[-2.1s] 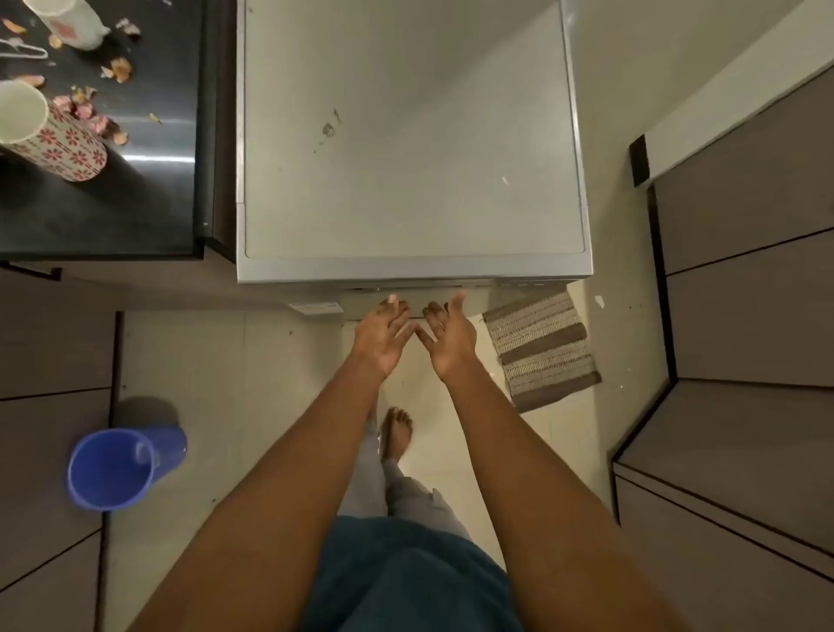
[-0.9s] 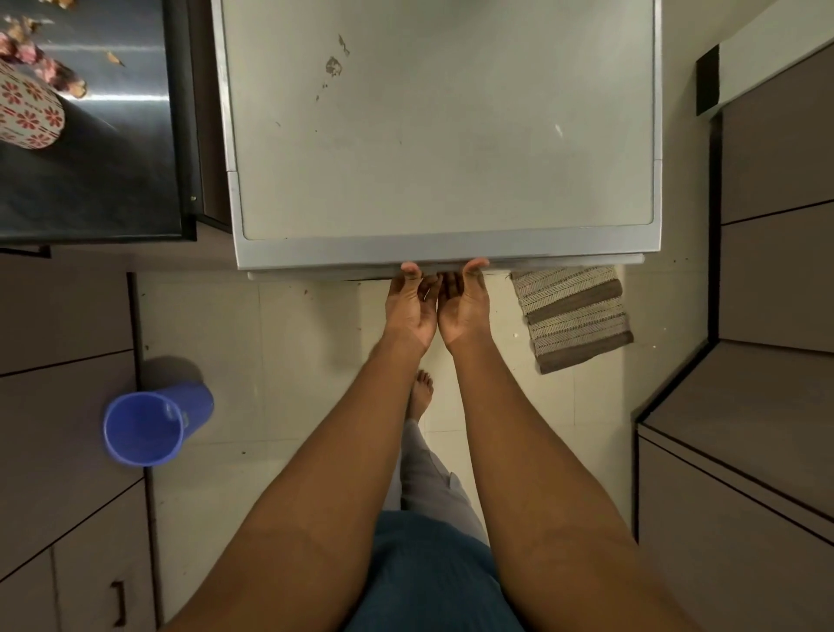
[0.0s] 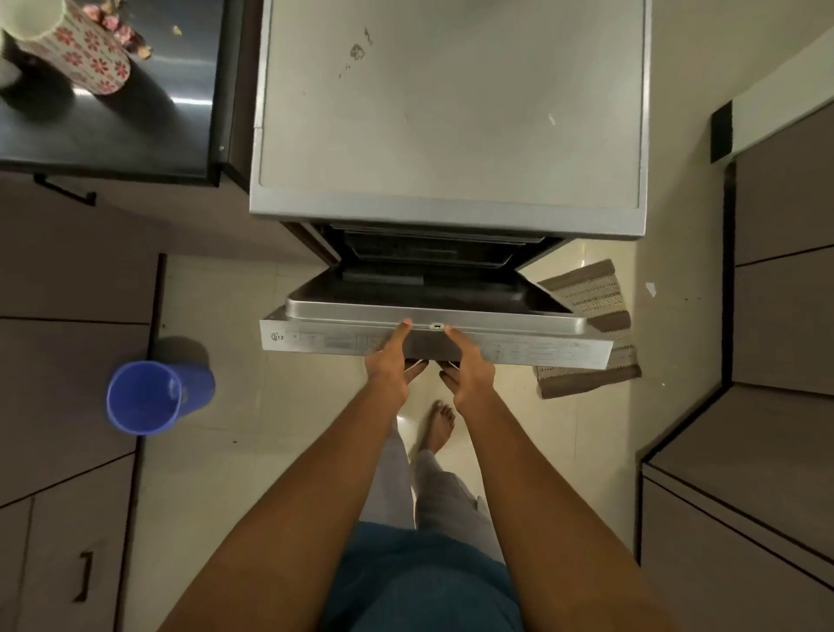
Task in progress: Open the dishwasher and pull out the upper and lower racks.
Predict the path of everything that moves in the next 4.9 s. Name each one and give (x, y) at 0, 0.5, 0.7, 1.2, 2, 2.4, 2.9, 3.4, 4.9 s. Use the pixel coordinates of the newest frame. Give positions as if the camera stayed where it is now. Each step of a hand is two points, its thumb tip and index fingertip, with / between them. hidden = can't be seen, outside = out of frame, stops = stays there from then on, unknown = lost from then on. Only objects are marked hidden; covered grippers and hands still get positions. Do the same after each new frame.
silver dishwasher door: (430, 302) (428, 346) (427, 352) (421, 375) (422, 372) (418, 364) (422, 361) stops
left hand: (413, 320)/(392, 338) (408, 381)/(336, 381) (406, 401)/(388, 366) (395, 460)/(393, 424) (399, 483)/(393, 449) (405, 470)/(394, 444) (407, 466)/(396, 441) (403, 426)/(394, 410) (422, 270)/(419, 241)
right hand: (446, 329)/(461, 345) (458, 401)/(474, 365) (456, 415)/(467, 376) (455, 454)/(458, 425) (434, 476)/(444, 450) (430, 474)/(441, 447) (420, 482)/(437, 447) (442, 440)/(448, 423) (443, 273)/(446, 242)

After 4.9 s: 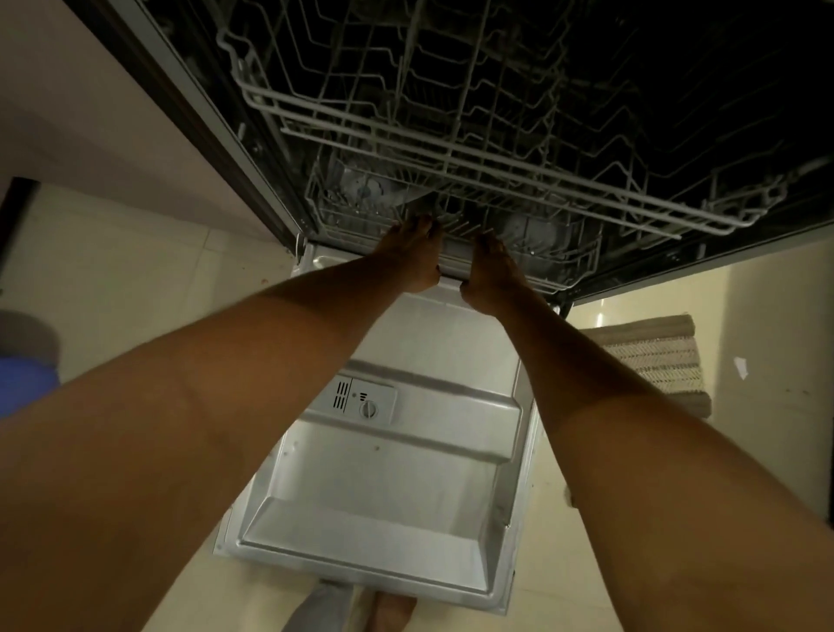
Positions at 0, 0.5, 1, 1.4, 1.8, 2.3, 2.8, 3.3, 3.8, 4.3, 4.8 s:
lower wire dish rack: (453, 215) (447, 229) (441, 242) (434, 280) (428, 326) (412, 396) (415, 394) (411, 415) stops
upper wire dish rack: (502, 111) (502, 111) (502, 111) (502, 111) (502, 111) (502, 111) (502, 111) (502, 111) (502, 111) (502, 111) (502, 135)
left hand: (433, 268)/(437, 217) (422, 297)/(424, 255) (410, 347)/(408, 308) (396, 426)/(393, 380) (378, 499)/(374, 455) (350, 600)/(351, 544) (353, 603)/(347, 552) (374, 615)/(366, 559) (442, 480)/(460, 405) (436, 260)/(486, 156) (407, 187)/(434, 141)
right hand: (469, 281)/(483, 226) (468, 307)/(473, 272) (454, 356)/(461, 318) (436, 445)/(446, 394) (428, 529)/(432, 469) outside/(409, 563) (391, 631)/(408, 561) (431, 621)/(439, 552) (508, 507)/(521, 420) (541, 289)/(576, 184) (574, 203)/(558, 156)

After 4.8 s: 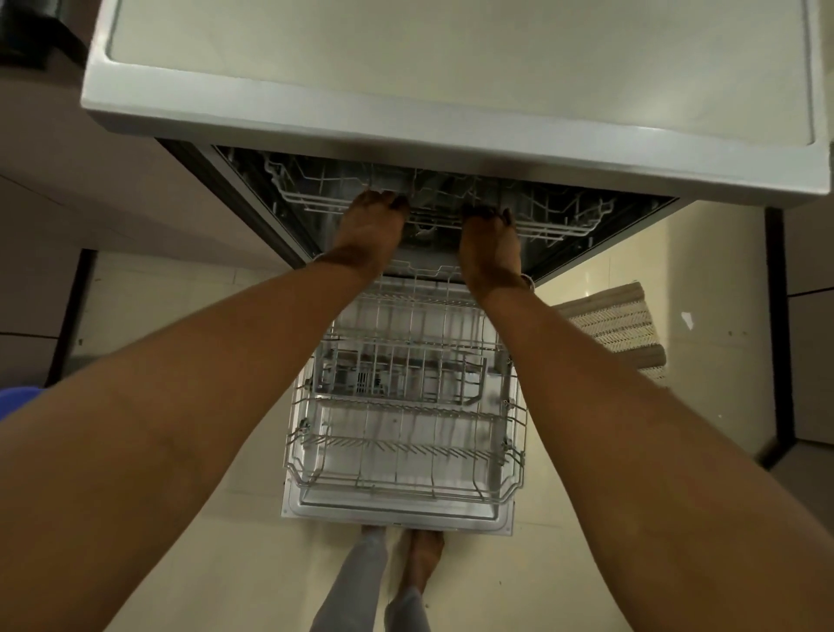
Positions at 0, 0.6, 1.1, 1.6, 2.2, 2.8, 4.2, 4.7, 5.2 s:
upper wire dish rack: (437, 198) (432, 220) (431, 242) (431, 260) (432, 275) (428, 299) (420, 351) (424, 351) (434, 326)
left hand: (386, 235)/(398, 204) (379, 270)/(393, 254) (369, 336)/(390, 314) (364, 377)/(385, 363) (366, 414)/(385, 397) (371, 470)/(377, 459) (354, 568)/(366, 535) (336, 591)/(357, 534) outside/(182, 614)
right hand: (484, 232)/(474, 204) (484, 273)/(477, 266) (484, 335)/(474, 323) (472, 377)/(469, 370) (475, 411)/(473, 406) (468, 466)/(468, 459) (457, 571)/(445, 559) (456, 599)/(447, 552) outside/(390, 583)

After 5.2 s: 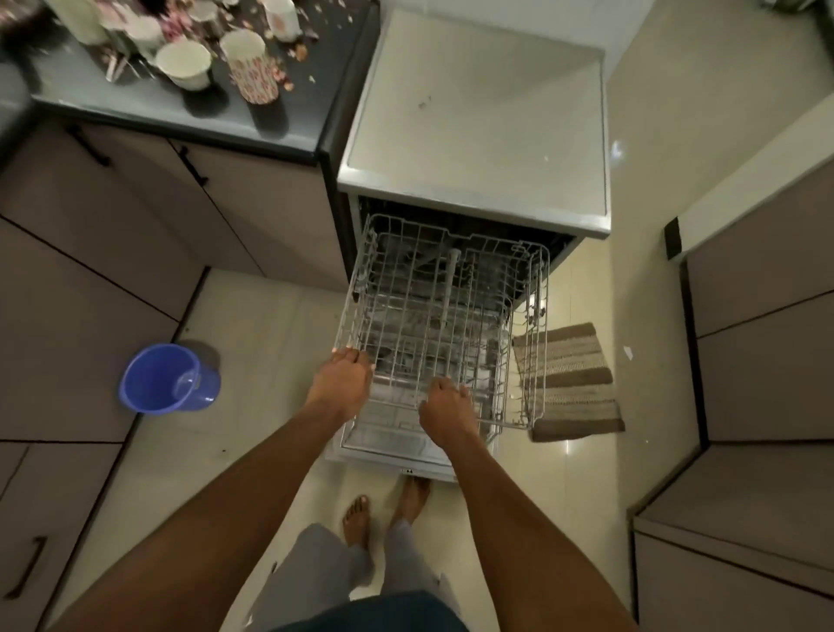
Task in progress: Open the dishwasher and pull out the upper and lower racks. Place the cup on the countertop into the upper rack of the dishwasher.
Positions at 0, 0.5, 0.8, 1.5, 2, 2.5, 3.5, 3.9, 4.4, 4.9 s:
white cup with red flowers: (250, 68) (250, 68) (250, 68) (250, 68) (250, 68) (247, 60) outside outside (250, 5) (283, 63)
left hand: (367, 365)/(361, 360) (233, 314)/(231, 314) (116, 284)/(121, 287) (109, 194)/(116, 202) (186, 107)/(191, 117) (217, 68)/(225, 77) outside outside outside (265, 27)/(279, 58)
right hand: (432, 402)/(435, 377) (339, 339)/(355, 321) (228, 304)/(249, 283) (191, 205)/(202, 213) (234, 86)/(262, 65) (215, 55)/(253, 36) (206, 2)/outside outside/(257, 0) (214, 7)/(260, 10) (240, 45)/(290, 42)

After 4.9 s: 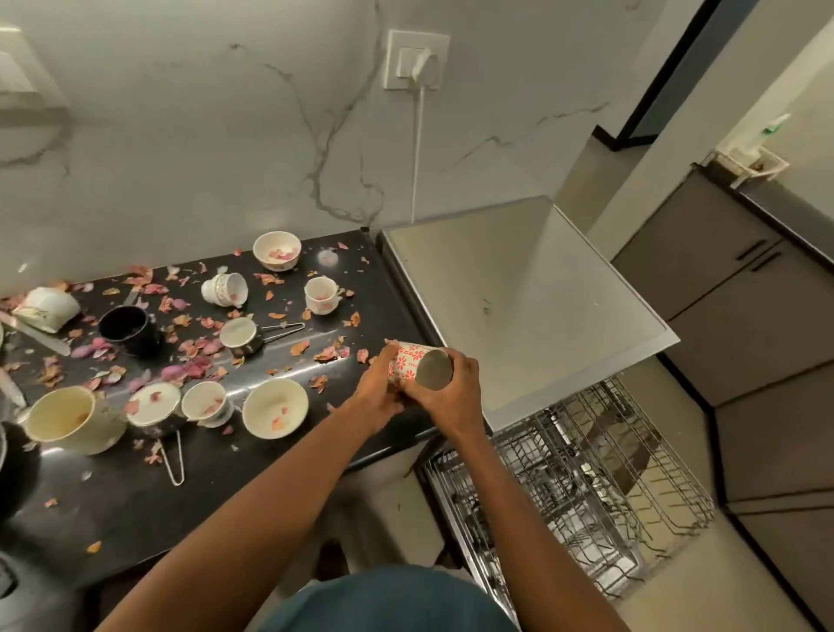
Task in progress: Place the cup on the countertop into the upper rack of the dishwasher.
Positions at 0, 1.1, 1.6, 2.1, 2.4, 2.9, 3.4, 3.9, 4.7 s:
white cup with red flowers: (420, 365) (589, 463) (580, 522) (589, 537) (582, 535) (562, 552) (565, 562) stops
left hand: (402, 346)/(410, 361) (589, 441)/(578, 460) (596, 538)/(575, 501) (601, 563)/(584, 515) (589, 557)/(576, 513) (552, 544)/(554, 540) (556, 555)/(558, 554) (557, 552)/(565, 540) (574, 520)/(578, 506)
right hand: (401, 383)/(439, 350) (594, 488)/(622, 472) (567, 548)/(596, 522) (615, 546)/(595, 539) (582, 533)/(585, 542) (566, 551)/(566, 551) (569, 560)/(570, 561) (564, 564)/(573, 571) (602, 571)/(603, 576)

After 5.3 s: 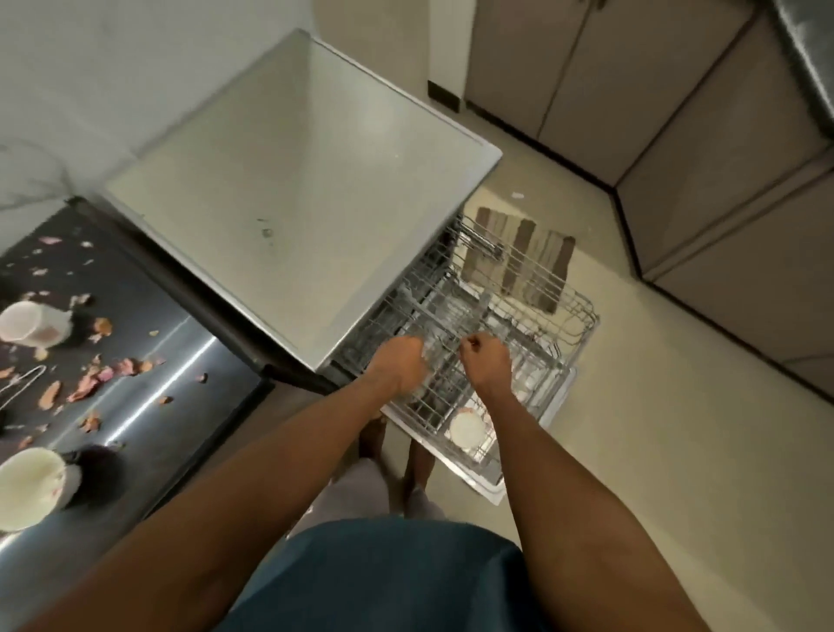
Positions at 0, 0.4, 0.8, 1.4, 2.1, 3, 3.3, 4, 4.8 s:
left hand: (418, 358)/(415, 357) (304, 329)/(312, 324) (150, 386)/(161, 383) outside outside outside outside outside outside
right hand: (465, 341)/(461, 351) (355, 309)/(367, 323) (194, 338)/(217, 351) outside/(1, 458) outside outside outside outside outside

